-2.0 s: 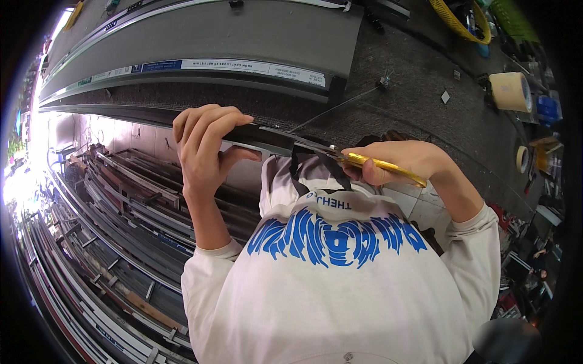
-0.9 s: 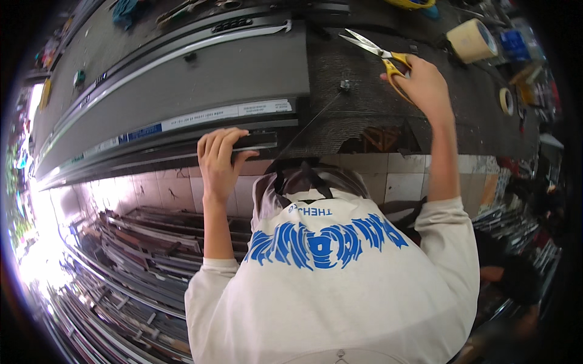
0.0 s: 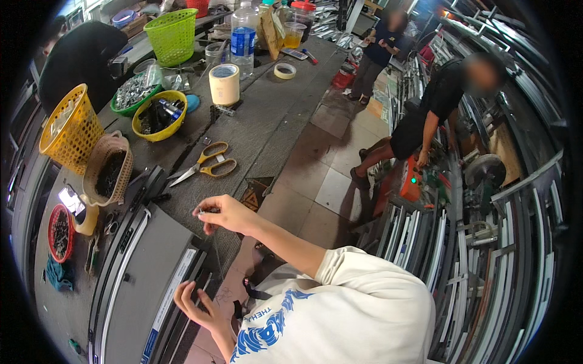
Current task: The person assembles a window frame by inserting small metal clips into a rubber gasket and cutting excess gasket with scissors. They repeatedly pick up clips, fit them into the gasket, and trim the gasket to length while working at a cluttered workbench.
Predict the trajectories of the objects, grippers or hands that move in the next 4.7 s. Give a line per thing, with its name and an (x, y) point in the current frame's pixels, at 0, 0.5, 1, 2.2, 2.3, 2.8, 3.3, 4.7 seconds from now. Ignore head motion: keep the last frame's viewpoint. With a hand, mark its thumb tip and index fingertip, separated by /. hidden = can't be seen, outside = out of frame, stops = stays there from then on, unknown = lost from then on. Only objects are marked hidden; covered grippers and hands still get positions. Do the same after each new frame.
small metal clip: (199, 213) (221, 281) (220, 288) (215, 271) (214, 271) (207, 276) (205, 264) (210, 268)
long dark aluminium profile: (187, 328) (179, 339) (175, 345) (170, 344) (169, 343) (163, 355) stops
left hand: (198, 290)/(192, 284) (223, 286)/(215, 284) (225, 292)/(218, 298) (213, 289)/(197, 277) (212, 288)/(195, 274) (209, 291)/(202, 275) (205, 290)/(193, 291) (206, 286)/(197, 290)
right hand: (200, 220)/(196, 220) (227, 289)/(211, 281) (226, 287)/(217, 286) (219, 270)/(211, 266) (218, 270)/(210, 266) (215, 275)/(206, 270) (211, 267)/(191, 254) (222, 262)/(193, 265)

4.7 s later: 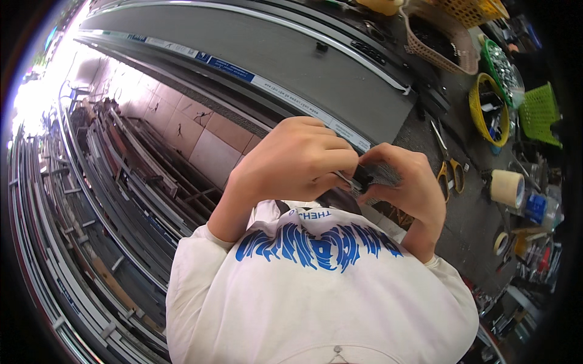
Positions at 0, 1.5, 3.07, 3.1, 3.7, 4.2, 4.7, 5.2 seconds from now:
yellow-handled scissors: (447, 162) (451, 158) (350, 195) (364, 203) (416, 228) (416, 234) (403, 224) (389, 209)
small metal clip: (357, 183) hidden (347, 177) stops
long dark aluminium profile: (223, 102) (195, 115) (195, 78) (196, 79) (167, 82) (168, 80) (176, 83) (179, 84)
left hand: (339, 181)/(338, 173) (333, 157)/(337, 150) (334, 161)/(341, 152) (333, 162)/(339, 154) (323, 178)/(330, 165) (335, 171)/(338, 159) (328, 169)/(328, 156) (326, 172)/(325, 159)
right hand: (363, 199)/(363, 162) (439, 170)/(450, 167) (346, 203)/(338, 210) (356, 208)/(345, 214) (364, 206)/(359, 207) (369, 206)/(362, 212) (346, 201)/(344, 203) (336, 195)/(335, 201)

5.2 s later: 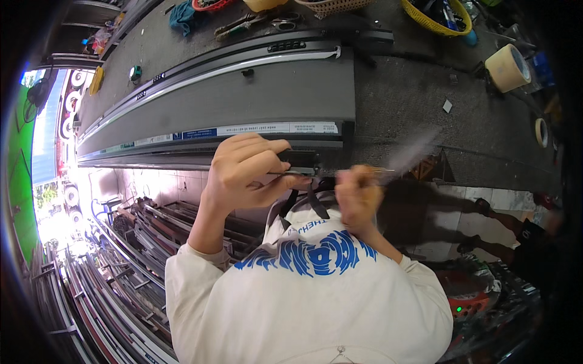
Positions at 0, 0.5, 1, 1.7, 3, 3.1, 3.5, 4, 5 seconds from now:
yellow-handled scissors: (387, 171) (417, 149) (433, 170) (467, 136) (366, 123) (398, 138) (295, 62) (118, 88) (86, 143)
long dark aluminium profile: (185, 160) (197, 159) (212, 158) (77, 163) stops
thin dark cord: hidden hidden (391, 176) (406, 146) hidden hidden hidden hidden hidden
small black plastic piece: (248, 72) (248, 72) (248, 72) (247, 74) hidden hidden hidden hidden (100, 179)
left hand: (290, 174)/(275, 166) (323, 170)/(316, 167) (346, 174)/(338, 170) (257, 71)/(248, 67) (165, 113)/(170, 106) (180, 104)/(185, 95) (164, 151)/(168, 139) (136, 236)/(138, 231) (97, 178)/(98, 174)
right hand: (327, 186)/(333, 192) (392, 150)/(392, 160) (419, 182)/(422, 188) (458, 151)/(456, 145) (349, 133)/(353, 136) (375, 137)/(378, 139) (287, 70)/(296, 70) (120, 89)/(121, 86) (87, 146)/(87, 143)

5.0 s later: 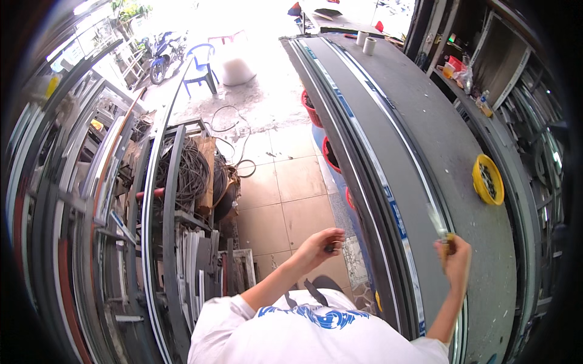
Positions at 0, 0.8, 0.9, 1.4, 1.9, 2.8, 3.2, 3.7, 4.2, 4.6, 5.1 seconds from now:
yellow-handled scissors: (444, 237) (327, 59) (329, 59) (329, 55) (296, 39) (291, 33) (248, 46) (283, 43) (327, 52) stops
thin dark cord: hidden hidden hidden hidden (290, 48) (292, 40) (272, 47) (295, 40) (297, 47) (296, 49) (295, 52)
small black plastic piece: (330, 247) (313, 66) (311, 56) (312, 45) stops
left hand: (331, 232)/(341, 233) (306, 65)/(311, 66) (311, 56)/(314, 55) (287, 34)/(290, 35) (283, 53)/(277, 57) (291, 42)/(294, 44) (289, 46)/(292, 48) (298, 40)/(294, 41) (294, 45)/(296, 45) (290, 49)/(292, 49) (291, 48)/(292, 49)
right hand: (437, 245)/(443, 247) (321, 63)/(325, 64) (323, 61)/(327, 63) (324, 56)/(327, 58) (292, 40)/(294, 42) (293, 34)/(294, 37) (253, 46)/(253, 50) (282, 43)/(280, 48) (320, 55)/(323, 54) stops

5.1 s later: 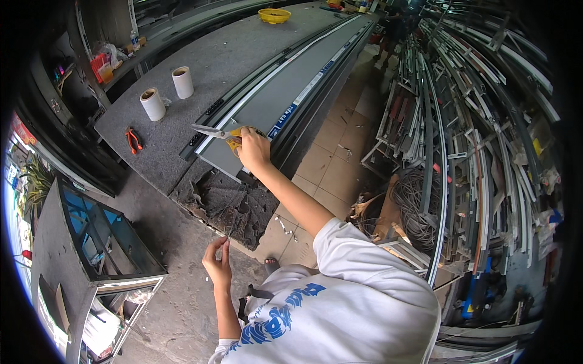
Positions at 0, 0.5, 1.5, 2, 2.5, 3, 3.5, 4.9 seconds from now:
yellow-handled scissors: (226, 136) (228, 134) (232, 128) (233, 128) (233, 128) (218, 276) (215, 333) (245, 293)
thin dark cord: (234, 218) (227, 220) (233, 213) (232, 220) (239, 222) (226, 284) (206, 347) (227, 323)
left hand: (225, 243)/(224, 242) (212, 245)/(215, 256) (234, 242)/(221, 250) (214, 257)/(218, 265) (224, 256)/(229, 261) (219, 299)/(226, 301) (198, 359)/(204, 360) (215, 345)/(215, 342)
right hand: (239, 147)/(243, 135) (240, 146)/(244, 134) (244, 139)/(248, 129) (245, 139)/(249, 129) (245, 140)/(249, 129) (223, 273)/(219, 264) (222, 326)/(220, 325) (243, 301)/(246, 301)

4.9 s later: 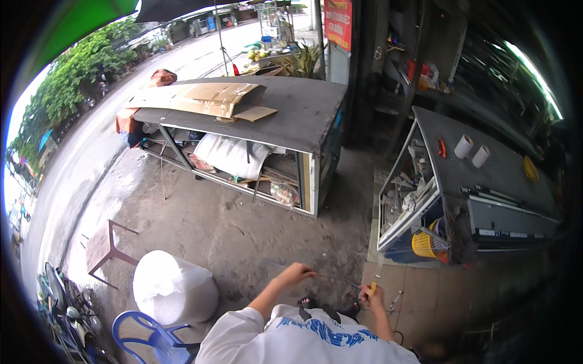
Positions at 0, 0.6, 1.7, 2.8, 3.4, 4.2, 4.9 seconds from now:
yellow-handled scissors: (373, 286) (426, 305) (416, 294) (367, 286) (439, 296) (358, 289) (463, 304)
thin dark cord: (339, 280) (310, 279) (337, 284) (273, 261) (329, 276) (288, 273) (323, 282)
left hand: (313, 275)/(311, 274) (253, 246)/(253, 247) (270, 265)/(269, 266) (328, 266)/(327, 266) (252, 240)/(252, 241) (339, 283)/(340, 281) (229, 239)/(228, 242)
right hand: (365, 287)/(363, 289) (422, 304)/(425, 304) (406, 297)/(406, 302) (361, 287)/(361, 280) (429, 297)/(431, 300) (349, 289)/(346, 291) (455, 301)/(451, 304)

